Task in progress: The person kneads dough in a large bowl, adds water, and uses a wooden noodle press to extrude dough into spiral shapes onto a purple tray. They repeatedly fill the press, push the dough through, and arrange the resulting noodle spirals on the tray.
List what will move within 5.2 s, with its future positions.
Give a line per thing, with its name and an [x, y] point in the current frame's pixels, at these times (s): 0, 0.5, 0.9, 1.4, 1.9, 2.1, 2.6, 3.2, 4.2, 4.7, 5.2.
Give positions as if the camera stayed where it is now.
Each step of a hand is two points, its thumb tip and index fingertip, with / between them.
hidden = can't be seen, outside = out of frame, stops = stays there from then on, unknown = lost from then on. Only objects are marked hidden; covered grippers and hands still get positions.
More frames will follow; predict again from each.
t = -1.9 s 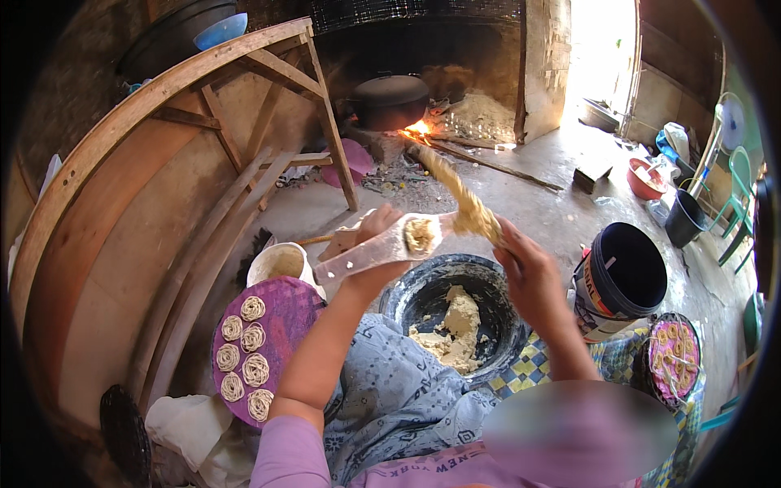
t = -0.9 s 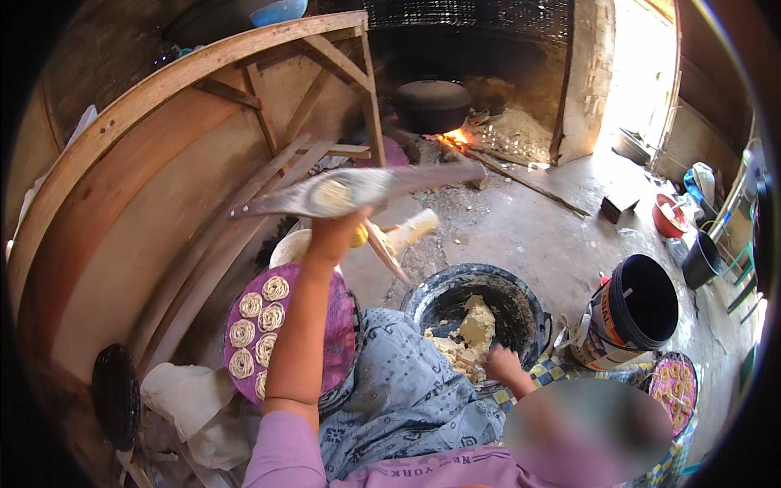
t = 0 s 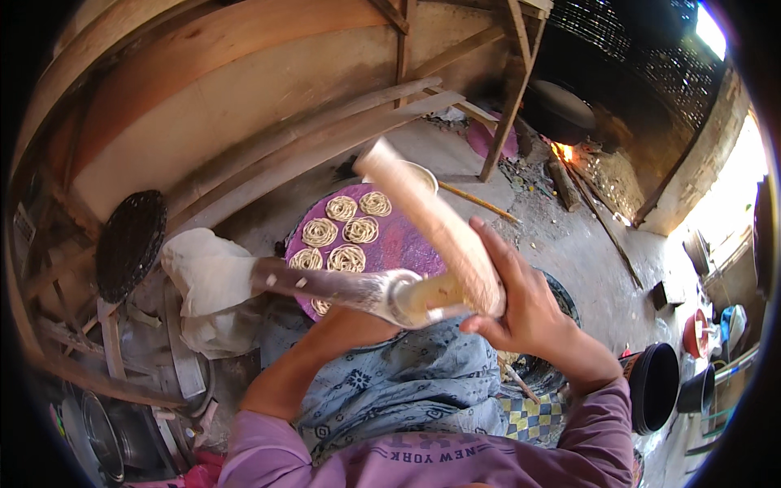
dark wooden press handle with brass barrel: [388, 296] [413, 315] [396, 274] [391, 275] [397, 275] [376, 275] [424, 262] [421, 250] [387, 236] [386, 241] [406, 226]
pale wooden press plunger: [451, 244] [478, 257] [417, 239] [401, 242] [406, 243] [383, 248] [432, 232] [426, 224] [390, 211] [388, 216] [413, 204]
left hand: [420, 326]/[421, 288] [419, 342]/[436, 264] [301, 185]/[339, 176] [287, 196]/[309, 194] [291, 201]/[312, 200] [275, 202]/[299, 203] [329, 188]/[350, 190] [329, 170]/[345, 174] [301, 168]/[318, 168] [300, 172]/[312, 175] [326, 154]/[341, 161]
right hand: [458, 330]/[482, 223] [529, 293]/[470, 341] [456, 229]/[441, 291] [442, 231]/[447, 277] [448, 234]/[453, 266] [419, 246]/[437, 285] [469, 225]/[475, 270] [467, 222]/[485, 268] [422, 206]/[443, 253] [421, 210]/[441, 253] [447, 200]/[458, 243]

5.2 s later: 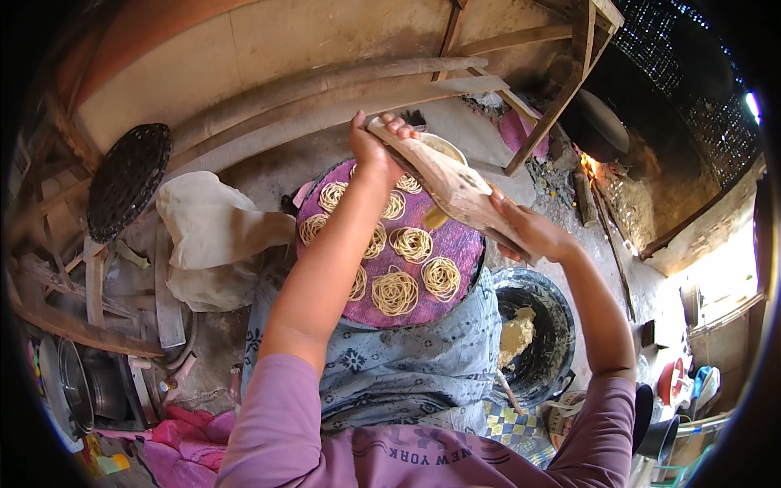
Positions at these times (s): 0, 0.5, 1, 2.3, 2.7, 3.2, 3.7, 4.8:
dark wooden press handle with brass barrel: [441, 211] [472, 223] [470, 229] [259, 356] [268, 356] [264, 351] [267, 356] [259, 354]
pale wooden press plunger: [454, 188] [484, 202] [483, 206] [305, 386] [305, 383] [300, 379] [303, 384] [285, 380]
left hand: [365, 111]/[382, 123] [390, 132]/[405, 137] [387, 137]/[404, 145] [223, 298]/[259, 360] [243, 306]/[277, 364] [243, 301]/[275, 361] [244, 309]/[277, 366] [238, 308]/[272, 364]
right hand: [493, 193]/[490, 241] [518, 199]/[531, 248] [515, 207]/[523, 249] [399, 352]/[393, 340] [415, 239]/[413, 233] [421, 236]/[418, 233] [415, 240]/[412, 233] [363, 233]/[342, 226]

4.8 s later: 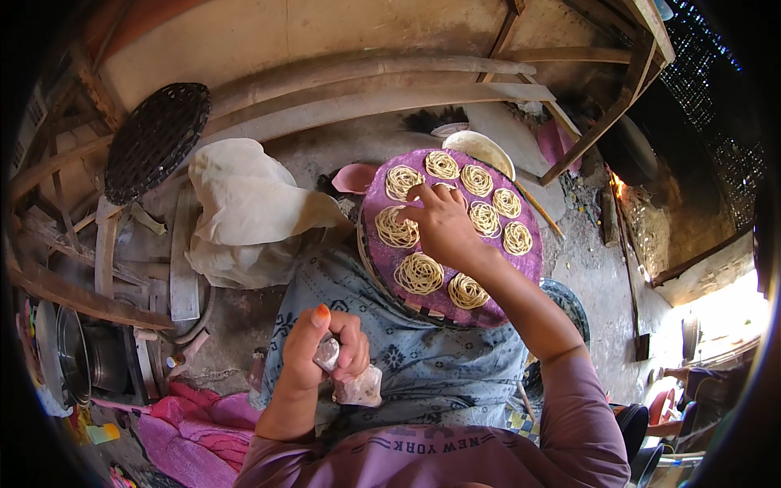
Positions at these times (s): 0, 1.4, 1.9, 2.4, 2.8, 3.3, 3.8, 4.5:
dark wooden press handle with brass barrel: [328, 355] [386, 360] [553, 355] [575, 307] [608, 244] [638, 211] [625, 215] [625, 256]
pale wooden press plunger: [358, 384] [422, 388] [631, 345] [597, 348] [604, 309] [599, 305] [572, 307] [646, 295]
dough-coated wooden spatula: [525, 400] [525, 400] [525, 400] [525, 400] [515, 379] [615, 367] [620, 343] [602, 320]
left hand: [310, 303]/[338, 365] [463, 412]/[480, 391] [536, 376]/[538, 370] [585, 322]/[591, 299] [615, 256]/[614, 252] [648, 206]/[639, 226] [631, 213]/[621, 237] [646, 249]/[638, 242]
right hand: [424, 228]/[403, 218] [483, 368]/[481, 370] [608, 338]/[630, 311] [622, 367]/[621, 358] [511, 385]/[510, 385] [605, 396]/[593, 388] [602, 364]/[600, 350] [570, 347]/[568, 337]

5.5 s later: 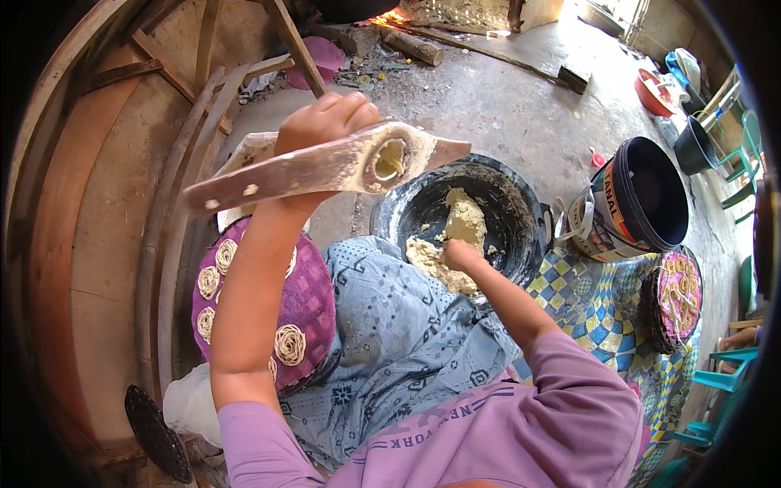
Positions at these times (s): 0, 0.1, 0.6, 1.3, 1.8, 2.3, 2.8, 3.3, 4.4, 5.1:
dark wooden press handle with brass barrel: [372, 160] [381, 167] [377, 167] [327, 122] [340, 122] [225, 126] [200, 232] [300, 319] [295, 262] [257, 281]
pale wooden press plunger: [254, 155] [257, 158] [234, 199] [227, 235] [222, 231] [171, 126] [375, 277] [287, 288] [276, 214] [237, 238]
dough-coated wooden spatula: [449, 264] [447, 263] [486, 203] [512, 161] [435, 135] [466, 278] [469, 294] [472, 316] stops
left hand: [381, 139]/[369, 123] [386, 147]/[379, 134] [384, 154]/[373, 144] [352, 121]/[337, 115] [348, 113]/[334, 110] [258, 113]/[226, 108] [215, 225]/[214, 209] [340, 331]/[324, 309] [190, 236]/[195, 207] [152, 256]/[153, 239]
right hand: [450, 254]/[450, 253] [444, 256]/[445, 255] [547, 222]/[527, 215] [563, 189]/[542, 148] [474, 197]/[462, 159] [476, 282]/[478, 276] [408, 230]/[361, 302] [340, 346]/[295, 248] [297, 201]/[349, 249] [263, 228]/[316, 250]

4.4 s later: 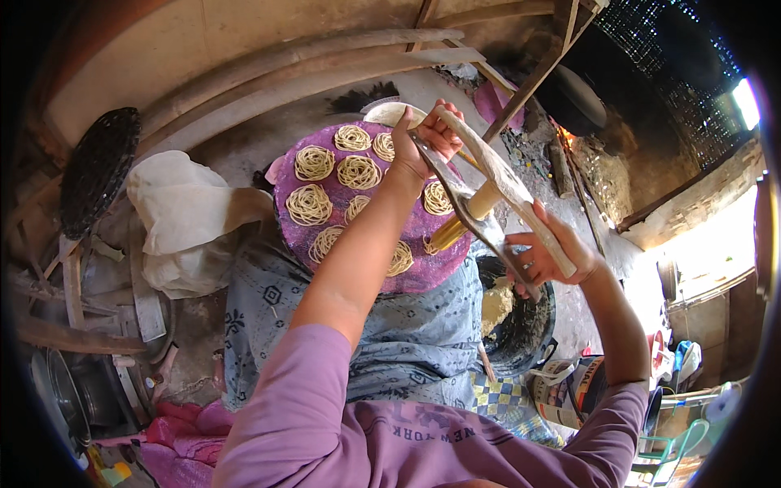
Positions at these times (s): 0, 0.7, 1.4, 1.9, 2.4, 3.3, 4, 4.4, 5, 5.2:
dark wooden press handle with brass barrel: [470, 216] [464, 199] [450, 195] [516, 279] [507, 271] [543, 242] [533, 266] [540, 244] [539, 239] [540, 235]
pale wooden press plunger: [503, 183] [498, 167] [496, 175] [535, 284] [517, 300] hidden hidden [531, 270] stops
round bright pink sheet: hidden hidden hidden hidden hidden [232, 454] [234, 458] [143, 363] [520, 100] [423, 136]
left hand: [406, 102]/[439, 98] [383, 71]/[412, 69] [358, 55]/[412, 65] [381, 235]/[400, 237] [398, 228]/[417, 227] [263, 448]/[243, 452] [205, 445]/[197, 440] [100, 330]/[90, 296] [359, 2]/outside [325, 77]/[340, 42]
right hand: [541, 200]/[503, 248] [545, 194]/[511, 230] [535, 215]/[482, 220] [499, 306]/[460, 295] [490, 302]/[467, 293] [531, 240]/[532, 238] [536, 251]/[538, 233] [522, 261]/[514, 252] [503, 267]/[507, 250] [503, 270]/[509, 250]

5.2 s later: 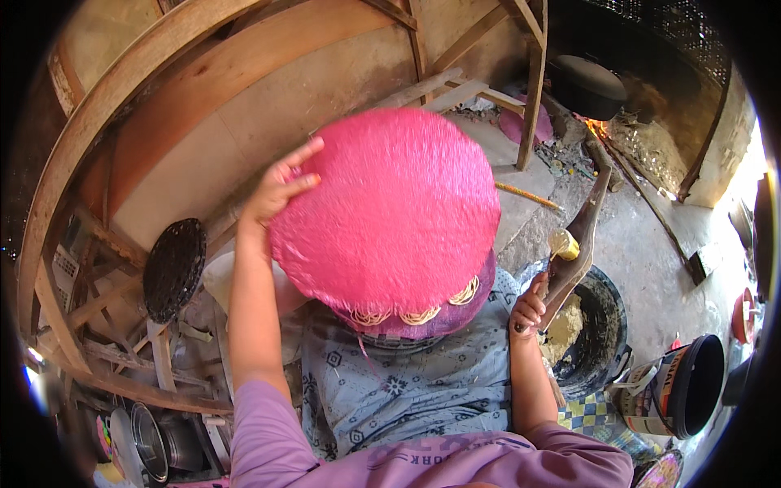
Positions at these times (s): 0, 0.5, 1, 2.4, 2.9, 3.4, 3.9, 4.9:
dark wooden press handle with brass barrel: [574, 246] [572, 245] [479, 253] [337, 262] [312, 257] [255, 369] [253, 374] [251, 354]
pale wooden press plunger: [572, 282] [575, 279] [527, 219] [338, 235] [315, 226] [271, 386] [272, 392] [267, 374]
round bright pink sheet: [384, 210] [407, 267] stops
left hand: [318, 180]/[323, 144] [359, 236]/[365, 214] [315, 176]/[341, 133] [245, 226]/[256, 218] [209, 219]/[226, 205] [156, 337]/[221, 392] [169, 354]/[224, 407] [158, 323]/[197, 368]
right hand: [546, 293]/[545, 272] [545, 289]/[544, 272] [558, 254]/[485, 281] [370, 221]/[410, 264] [360, 208]/[374, 252] [384, 299]/[377, 292] [377, 278]/[359, 279] [361, 285]/[345, 281]

